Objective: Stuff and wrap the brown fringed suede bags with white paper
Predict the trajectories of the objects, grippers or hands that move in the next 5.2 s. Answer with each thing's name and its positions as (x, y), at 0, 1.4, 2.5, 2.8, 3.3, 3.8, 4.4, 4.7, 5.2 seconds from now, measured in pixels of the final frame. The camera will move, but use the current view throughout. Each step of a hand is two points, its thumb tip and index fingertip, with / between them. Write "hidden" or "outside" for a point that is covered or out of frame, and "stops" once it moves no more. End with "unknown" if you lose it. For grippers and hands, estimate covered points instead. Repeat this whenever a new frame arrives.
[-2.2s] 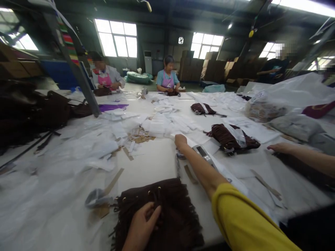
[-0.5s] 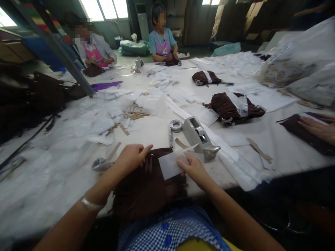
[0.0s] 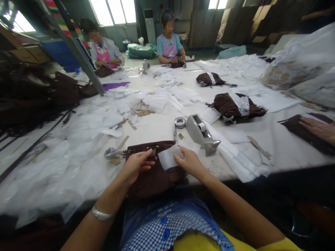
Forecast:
small white paper sheet: (170, 157) (152, 165) stops
left hand: (154, 151)/(155, 155) (152, 164)/(150, 161) (151, 170)/(152, 162) (150, 170)/(151, 160) (143, 167)/(143, 163) (153, 167)/(152, 163) stops
right hand: (174, 156)/(175, 157) (157, 160)/(154, 165) (151, 163)/(155, 168) (152, 166)/(152, 169) (152, 161)/(151, 167) (162, 157)/(162, 163) (218, 130)/(215, 134) (219, 144)/(218, 146) (178, 160)/(177, 157)

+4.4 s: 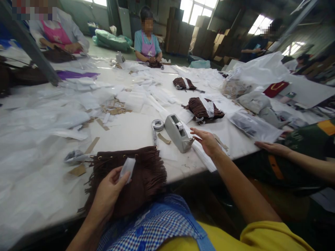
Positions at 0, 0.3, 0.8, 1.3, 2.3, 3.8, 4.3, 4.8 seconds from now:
left hand: (131, 171)/(129, 166) (131, 171)/(129, 166) (131, 170)/(129, 165) (126, 173)/(129, 167) (128, 172)/(129, 166) (130, 174)/(127, 166) (129, 175)/(127, 166) (130, 182)/(126, 167)
right hand: (193, 129)/(191, 132) (194, 141)/(194, 143) (159, 159)/(157, 157) (132, 164)/(130, 149) (135, 165)/(137, 148) (191, 145)/(192, 146) (175, 156)/(176, 159) (128, 179)/(128, 161)

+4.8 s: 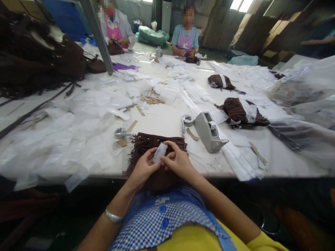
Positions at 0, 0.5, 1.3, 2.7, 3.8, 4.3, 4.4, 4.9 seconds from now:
brown fringed suede bag: (158, 160) (158, 160) (158, 160) (163, 156) (163, 140) (163, 141) (163, 142) (160, 142)
paper-wrapped coiled strap: (187, 121) (187, 121) (187, 121) (181, 114) hidden hidden hidden hidden
left hand: (164, 162)/(160, 149) (164, 161)/(160, 149) (139, 165)/(143, 156) (164, 142)/(168, 141) (160, 133)/(167, 131) (155, 131)/(162, 128) (154, 131)/(160, 127) (157, 129)/(156, 129)
right hand: (162, 158)/(162, 145) (172, 156)/(175, 142) (171, 181)/(162, 175) (186, 113)/(187, 110) (164, 127)/(162, 131) (169, 138)/(163, 139) (165, 138)/(161, 139) (168, 134)/(165, 137)

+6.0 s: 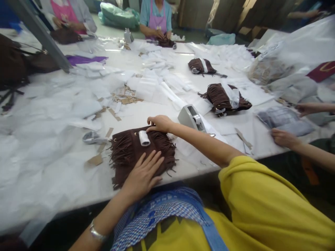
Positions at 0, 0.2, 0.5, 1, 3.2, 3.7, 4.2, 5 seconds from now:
brown fringed suede bag: (142, 153) (141, 150) (144, 146) (144, 143) (149, 150) (149, 150) (145, 140) (142, 143)
folded white paper pad: hidden hidden hidden hidden hidden (147, 58) (129, 234) (147, 180)
left hand: (162, 177)/(165, 159) (160, 173)/(164, 163) (149, 174)/(151, 162) (149, 174)/(151, 160) unknown
right hand: (148, 130)/(149, 124) (156, 142)/(150, 133) (158, 164)/(153, 149) (162, 161)/(156, 156) unknown

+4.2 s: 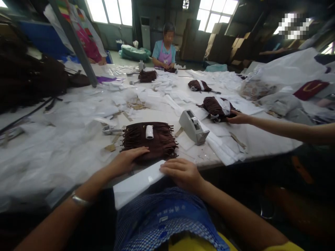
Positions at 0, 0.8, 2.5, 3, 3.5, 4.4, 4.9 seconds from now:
folded white paper pad: (139, 183) (152, 163) hidden hidden hidden hidden hidden
long white paper strip: hidden hidden (213, 132) (186, 138) (159, 144) (151, 143) (153, 145)
left hand: (133, 161)/(149, 150) (147, 167)/(151, 157) (155, 161)/(158, 156) unknown
right hand: (169, 173)/(159, 171) (167, 158)/(161, 157) (202, 116)/(201, 114) unknown

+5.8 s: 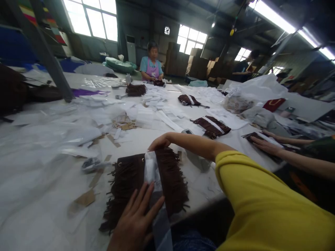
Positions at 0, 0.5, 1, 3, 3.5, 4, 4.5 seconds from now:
brown fringed suede bag: (147, 190) (143, 191) (138, 189) (140, 189) (140, 186) (140, 189) (143, 189)
long white paper strip: (156, 192) (152, 186) (149, 181) (138, 191) (134, 183) (133, 176) (139, 180)
left hand: (158, 223)/(164, 197) (155, 218)/(161, 199) (153, 214)/(160, 199) (138, 197)/(137, 176) (135, 189)/(131, 169) (134, 181)/(132, 170) (139, 183)/(137, 168)
right hand: (149, 153)/(149, 156) (146, 150)/(142, 152) (141, 151)/(140, 147) unknown

